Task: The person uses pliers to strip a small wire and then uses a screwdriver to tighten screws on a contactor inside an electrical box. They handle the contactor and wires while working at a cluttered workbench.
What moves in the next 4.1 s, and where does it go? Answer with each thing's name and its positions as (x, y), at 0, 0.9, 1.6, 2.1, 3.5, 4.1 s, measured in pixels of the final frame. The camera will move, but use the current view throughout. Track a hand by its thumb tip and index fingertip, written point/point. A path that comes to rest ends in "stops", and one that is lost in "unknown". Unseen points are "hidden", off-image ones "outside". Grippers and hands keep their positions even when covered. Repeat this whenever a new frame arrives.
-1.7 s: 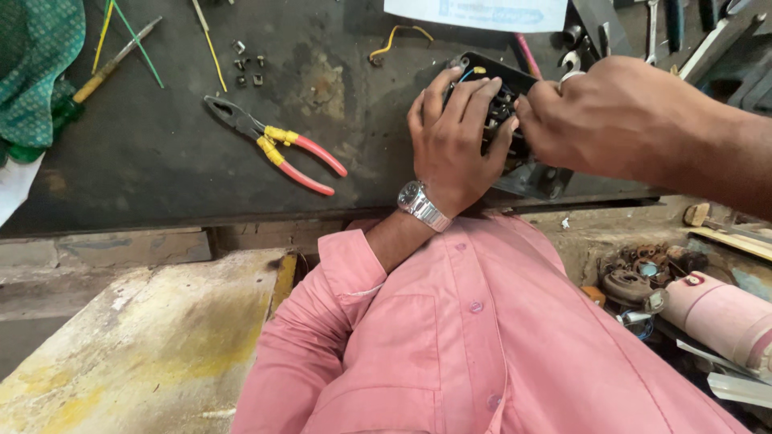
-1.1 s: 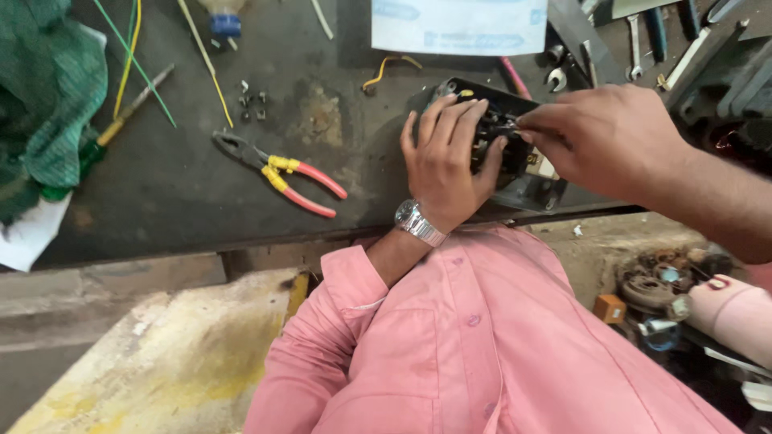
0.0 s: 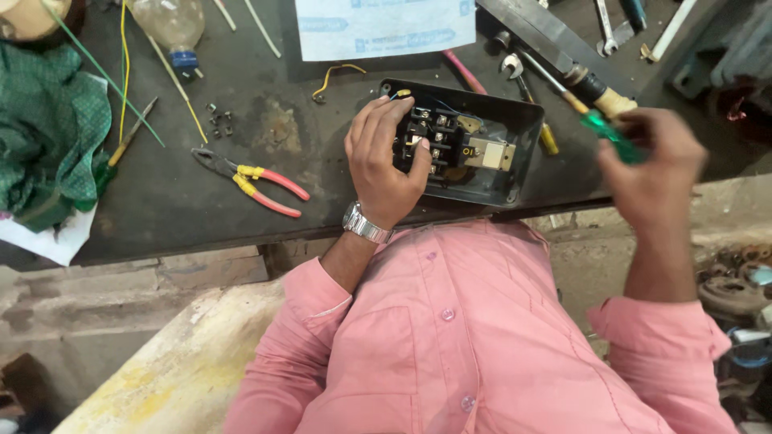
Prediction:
green-handled screwdriver: (591, 118) (528, 123) (503, 132) (463, 128) (516, 159) (478, 148)
left hand: (422, 141)/(410, 100) (417, 151)/(437, 115) (420, 146)/(433, 114) (418, 146)/(415, 103) (426, 149)/(432, 112) (423, 147)/(434, 115)
right hand: (606, 143)/(624, 121) (597, 136)/(520, 137) (486, 147)/(471, 148) (480, 153)/(472, 171) (636, 160)/(590, 165) (530, 132)/(515, 147)

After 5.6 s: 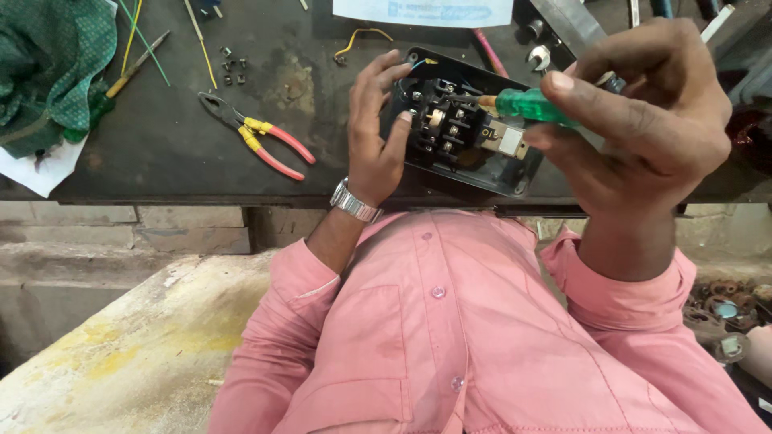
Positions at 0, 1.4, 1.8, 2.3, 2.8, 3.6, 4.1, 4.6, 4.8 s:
green-handled screwdriver: (513, 104) (493, 152) (473, 168) (487, 168) (497, 186) (493, 169) (485, 186) (468, 218) (434, 220)
white paper sheet with blue print: (422, 12) (422, 12) (422, 12) (422, 12) outside outside outside outside outside
left hand: (401, 119)/(403, 72) (410, 175)/(434, 133) (405, 173)/(426, 137) (355, 73)/(329, 30) outside outside (286, 54)/(256, 8) (428, 65)/outside (467, 92)/(484, 6)
right hand: (531, 136)/(562, 82) (524, 152)/(504, 160) (507, 211)/(523, 191) (537, 188)/(531, 176) (496, 230)/(495, 208) (474, 228)/(489, 199) (485, 228)/(489, 219) (469, 245)/(464, 234) (435, 245)/(420, 236)

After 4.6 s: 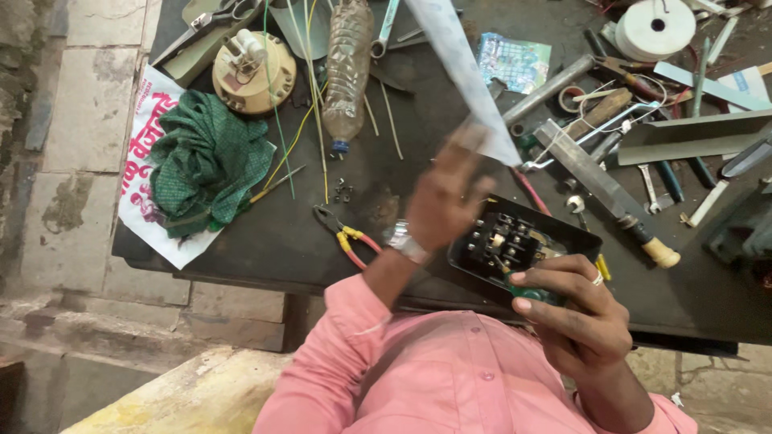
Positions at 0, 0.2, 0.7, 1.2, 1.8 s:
green-handled screwdriver: (521, 285) (495, 285) (481, 275) (568, 279) (630, 278)
white paper sheet with blue print: (461, 66) (500, 51) (509, 75) stops
clear plastic bottle with blue cap: (347, 70) (347, 70) (347, 70) (357, 53) (356, 75)
left hand: (487, 182)/(484, 135) (515, 202)/(529, 151) (458, 176)/(455, 124) (359, 114)/(318, 72) (355, 135)/(318, 108)
right hand: (521, 309)/(520, 294) (493, 307)/(486, 293) (469, 293)/(469, 274) (581, 290)/(609, 292) (654, 289)/(695, 296)

